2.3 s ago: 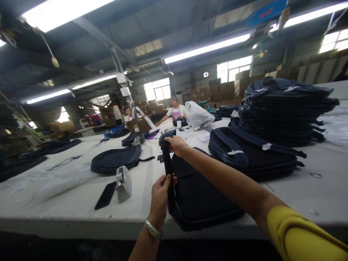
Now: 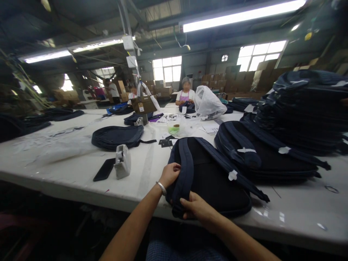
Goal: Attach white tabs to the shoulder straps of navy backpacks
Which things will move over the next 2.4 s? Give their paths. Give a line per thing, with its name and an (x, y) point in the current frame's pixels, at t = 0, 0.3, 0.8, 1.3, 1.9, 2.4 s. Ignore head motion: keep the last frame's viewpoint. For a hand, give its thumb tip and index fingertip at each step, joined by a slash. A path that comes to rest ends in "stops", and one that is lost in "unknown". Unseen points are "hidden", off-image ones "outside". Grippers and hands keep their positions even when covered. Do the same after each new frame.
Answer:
left hand: (182, 172)/(184, 167) (177, 174)/(176, 180) (183, 179)/(183, 183) unknown
right hand: (177, 199)/(174, 198) (178, 199)/(175, 191) (181, 196)/(180, 181) (183, 179)/(184, 167) (180, 175)/(181, 181) (178, 175)/(181, 183)

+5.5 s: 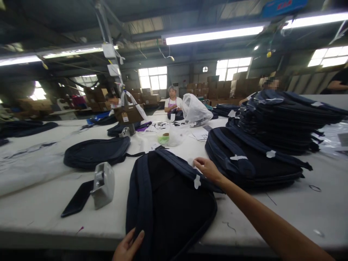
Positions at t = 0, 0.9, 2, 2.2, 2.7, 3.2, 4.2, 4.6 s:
white tab: (192, 162) (127, 224) (143, 229) (142, 227) (135, 222) (137, 223) (134, 223) (133, 224)
left hand: (143, 227)/(140, 224) (141, 226)/(137, 219) (142, 233)/(142, 221) (142, 233)/(141, 221) (133, 227)/(133, 218) (135, 230)/(137, 223) (133, 220)/(134, 221) (131, 218)/(132, 222)
right hand: (195, 161)/(194, 165) (139, 228)/(139, 227) (155, 228)/(151, 222) (151, 231)/(149, 226) (140, 219)/(141, 222) (139, 219)/(141, 222) (141, 220)/(139, 226) (140, 223)/(138, 228)

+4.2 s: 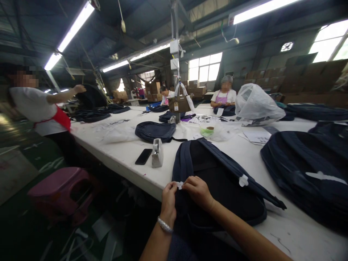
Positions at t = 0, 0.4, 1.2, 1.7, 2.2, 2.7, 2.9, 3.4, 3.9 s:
white tab: (179, 185) (179, 185) (180, 185) (186, 187) (193, 186) (193, 186) (192, 187) (193, 183) (188, 189)
left hand: (179, 183)/(179, 184) (178, 181)/(178, 184) (177, 182)/(179, 184) (191, 186)/(185, 179) (191, 183)/(187, 181) (190, 184)/(187, 182) (190, 183)/(187, 181) (190, 182)/(188, 181) (186, 196)/(179, 184)
right hand: (185, 185)/(183, 189) (184, 187)/(182, 190) (187, 186)/(183, 188) (196, 194)/(197, 193) (198, 193)/(197, 195) (197, 180)/(200, 187) (197, 187)/(199, 186) (196, 188)/(195, 184) (244, 217)/(244, 207)

